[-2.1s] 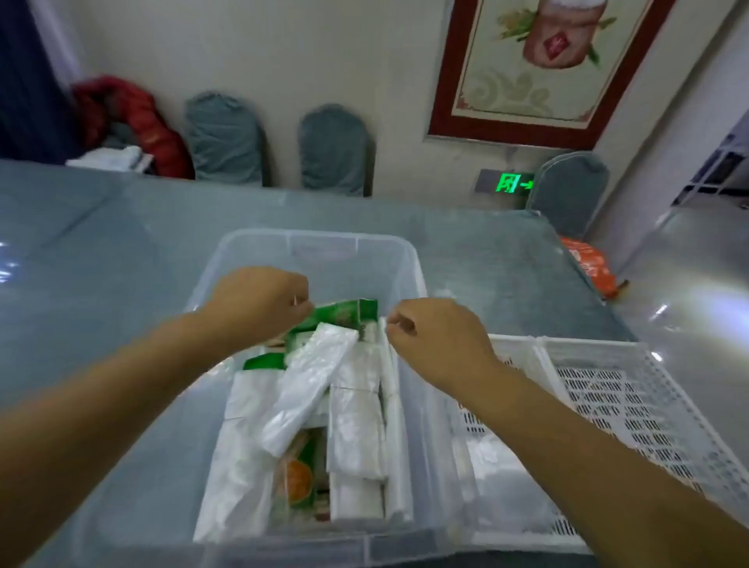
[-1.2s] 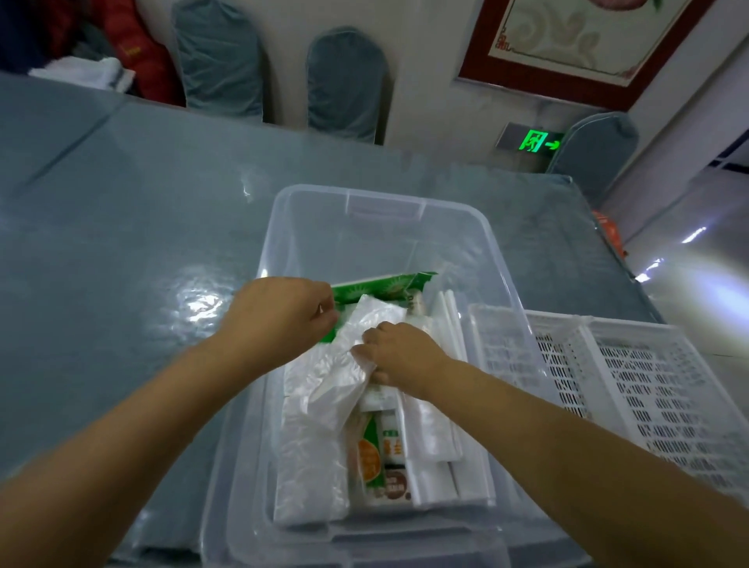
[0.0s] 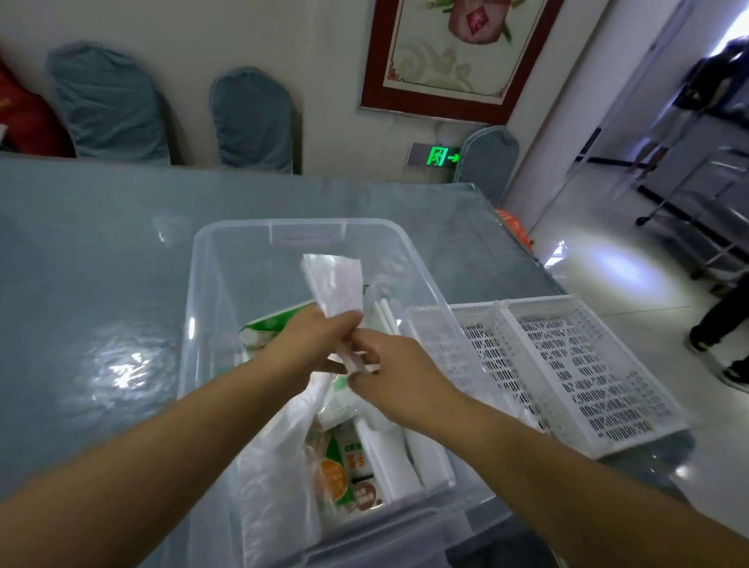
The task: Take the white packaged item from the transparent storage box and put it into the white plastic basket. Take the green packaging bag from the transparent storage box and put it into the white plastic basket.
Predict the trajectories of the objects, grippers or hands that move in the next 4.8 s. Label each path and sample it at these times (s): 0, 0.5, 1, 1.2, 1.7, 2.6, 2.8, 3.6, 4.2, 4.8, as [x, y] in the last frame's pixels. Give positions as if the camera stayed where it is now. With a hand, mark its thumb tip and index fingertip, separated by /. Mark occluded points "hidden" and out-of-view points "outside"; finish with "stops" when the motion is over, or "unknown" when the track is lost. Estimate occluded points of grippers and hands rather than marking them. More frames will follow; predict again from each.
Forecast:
shiny bundle of white plastic bags: [339, 307] [285, 297] [319, 321] [394, 298] [620, 284] [614, 356] [613, 361] [624, 378] [675, 370] hidden
long bundle of white plastic bags: [424, 445] [391, 386] [401, 350] [447, 312] [616, 318] [628, 354] [625, 351] [603, 322] stops
green disposable glove pack: [275, 324] [275, 324] [275, 324] [275, 324] [275, 324] [275, 324] [275, 324] [275, 324] [275, 324] [315, 318]
left hand: [359, 317]/[361, 330] [290, 286]/[291, 273] [319, 293]/[315, 283] [382, 275]/[376, 267] [576, 272]/[571, 265] [589, 347]/[585, 346] [589, 354]/[584, 351] [597, 378]/[572, 358] [517, 280]/[512, 277] [266, 326]/[267, 317]
right hand: [345, 373]/[329, 347] [391, 392]/[398, 357] [410, 344]/[413, 327] [443, 305]/[450, 291] [609, 314]/[617, 299] [628, 348]/[625, 342] [624, 361]/[631, 353] [634, 361]/[626, 352] [566, 267]/[558, 264] [344, 287]/[331, 287]

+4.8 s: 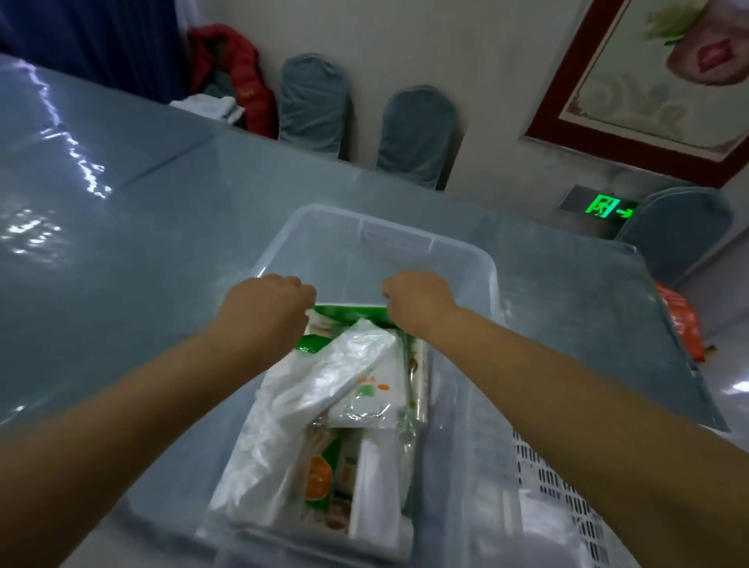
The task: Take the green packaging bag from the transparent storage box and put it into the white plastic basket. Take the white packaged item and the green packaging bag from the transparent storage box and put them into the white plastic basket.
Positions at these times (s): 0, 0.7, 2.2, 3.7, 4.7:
green disposable glove pack: [353, 316] [369, 289] [565, 419] stops
left hand: [303, 304]/[311, 297] [337, 303]/[356, 247] [518, 396]/[530, 357] [383, 333]/[394, 320] [333, 354]/[334, 335]
right hand: [401, 300]/[391, 296] [424, 259]/[416, 264] [601, 394]/[593, 395] [470, 304]/[459, 307] [357, 364]/[377, 354]

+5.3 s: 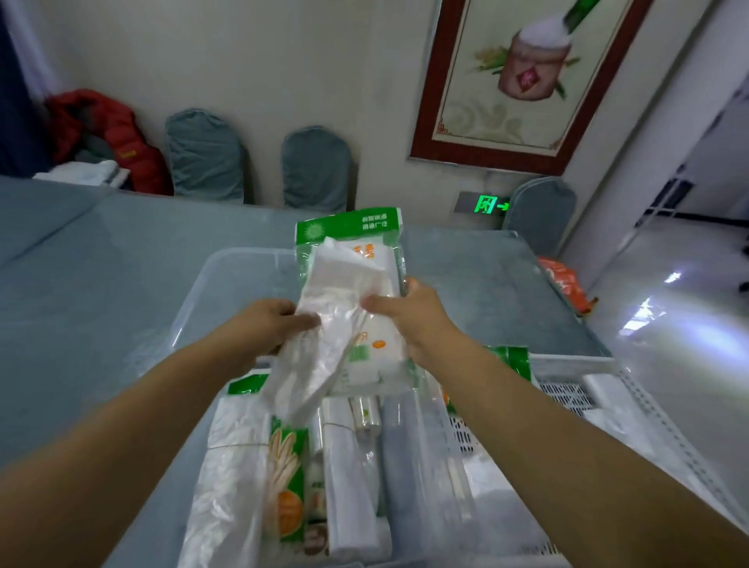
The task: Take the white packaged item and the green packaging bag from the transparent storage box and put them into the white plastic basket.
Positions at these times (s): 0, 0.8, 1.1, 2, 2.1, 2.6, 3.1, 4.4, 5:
folded stack of translucent bags: [324, 328] [425, 297] [442, 301] [454, 304] [458, 308] [552, 331] [629, 439] hidden hidden
green disposable glove pack: [372, 299] [499, 289] [518, 309] [477, 381] [477, 381] [483, 368] stops
left hand: [318, 320]/[310, 329] [429, 277]/[421, 298] [449, 276]/[444, 286] [455, 282]/[441, 299] [460, 286]/[445, 303] [556, 313]/[544, 325] [634, 448]/[619, 428] [485, 378]/[475, 372] [180, 407]/[184, 392]
right hand: [358, 307]/[373, 289] [509, 298]/[504, 280] [539, 306]/[544, 297] [472, 375]/[476, 361] [471, 373]/[475, 358] [588, 345]/[576, 344] [645, 428]/[653, 404] [533, 341]/[533, 338] [284, 395]/[285, 394]

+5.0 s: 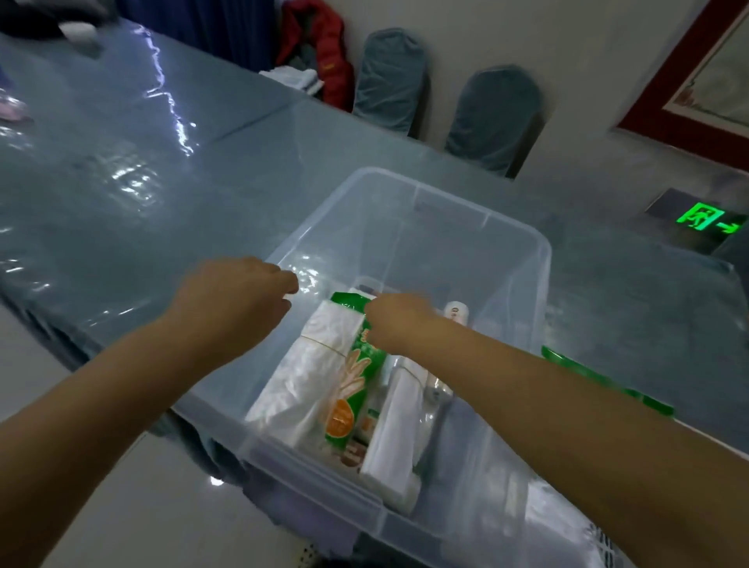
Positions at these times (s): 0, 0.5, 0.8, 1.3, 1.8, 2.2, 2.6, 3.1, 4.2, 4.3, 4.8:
rubber-banded bundle of translucent bags: [307, 369] [305, 370] [328, 284] [319, 240] [326, 236] [441, 152] [636, 256] [680, 332] outside outside outside
green disposable glove pack: [355, 375] [355, 375] [355, 375] [325, 359] [338, 331] [503, 238] [742, 326] [617, 441] stops
left hand: [289, 289]/[296, 279] [286, 301]/[294, 297] [322, 293]/[305, 239] [307, 231]/[304, 227] [318, 228]/[311, 225] [433, 139]/[436, 128] [622, 232]/[622, 219] [680, 317]/[661, 304] outside/[738, 559] outside/[731, 561] outside
right hand: [374, 323]/[375, 323] [328, 315]/[346, 303] [347, 251]/[358, 235] [374, 314]/[381, 307] [386, 288]/[385, 285] [556, 215]/[567, 210] outside [663, 456]/[663, 461] outside outside outside

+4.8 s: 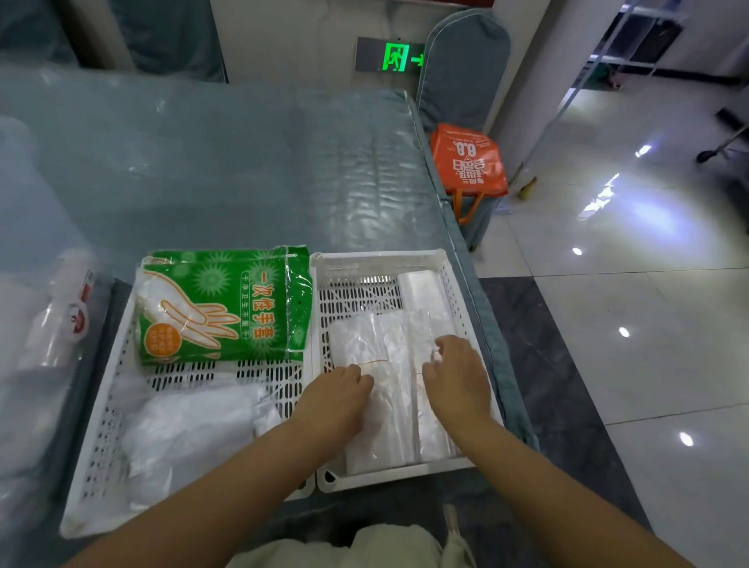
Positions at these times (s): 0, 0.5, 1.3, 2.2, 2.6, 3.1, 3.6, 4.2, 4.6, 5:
rubber-banded bundle of translucent bags: [374, 386] [376, 384] [363, 391] [338, 384] stops
green disposable glove pack: [225, 306] [225, 306] [225, 306] [227, 316] [217, 322] [222, 333] stops
loose clear plastic gloves: [197, 436] [197, 436] [197, 436] [197, 436] [183, 445] [185, 316] [208, 293] [212, 296] [196, 294] [177, 302]
left hand: [350, 400]/[361, 385] [359, 408]/[386, 362] [328, 391]/[350, 343] [194, 334]/[186, 272] [145, 340]/[135, 295] [109, 315]/[99, 294] [204, 333]/[197, 280] [193, 332]/[192, 274] [160, 306]/[148, 264] outside
right hand: [426, 360]/[434, 342] [391, 371]/[406, 360] [380, 347]/[385, 327] [227, 392]/[218, 378] [216, 418]/[226, 389] [223, 302]/[235, 295] [235, 278]/[248, 270] [225, 291]/[229, 263] [222, 272]/[210, 256] outside

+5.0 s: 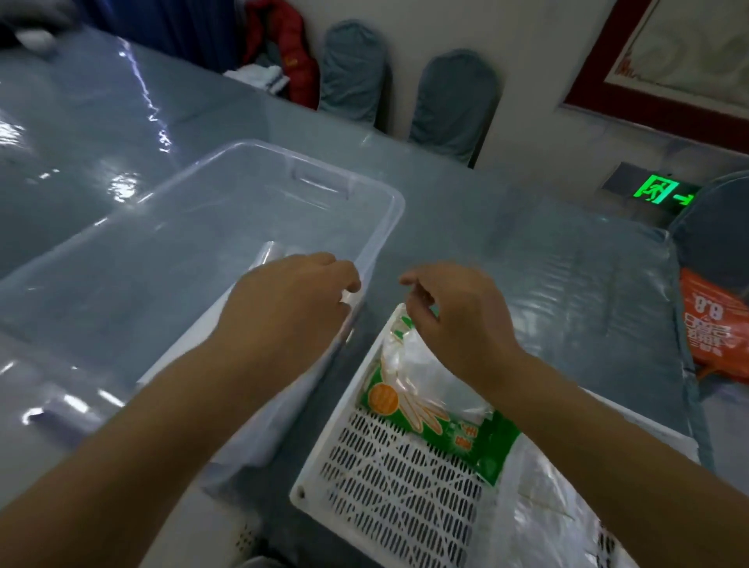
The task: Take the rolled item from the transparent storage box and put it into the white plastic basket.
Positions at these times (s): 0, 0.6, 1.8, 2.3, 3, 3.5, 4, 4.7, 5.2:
white roll with brown printed label: [180, 392] [180, 392] [253, 258] [260, 263] [428, 346] [374, 497] [378, 531] [395, 535] [395, 535]
plain roll of cling film: [269, 254] [269, 254] [247, 286] [255, 263] [379, 224] [438, 349] [441, 418] [430, 466] [411, 474]
left hand: [347, 292]/[360, 276] [118, 247]/[137, 238] [250, 281]/[243, 266] [259, 266]/[249, 262] [370, 225]/[367, 214] [456, 378]/[435, 331] [408, 439]/[417, 398] [406, 468]/[434, 437] [341, 310]/[371, 279]
right hand: [412, 291]/[404, 279] [173, 336]/[181, 325] [233, 262]/[245, 236] [235, 265]/[255, 235] [410, 298]/[441, 286] [351, 516]/[363, 455] [407, 524]/[405, 503] [477, 506]/[473, 497] [454, 389]/[445, 383]

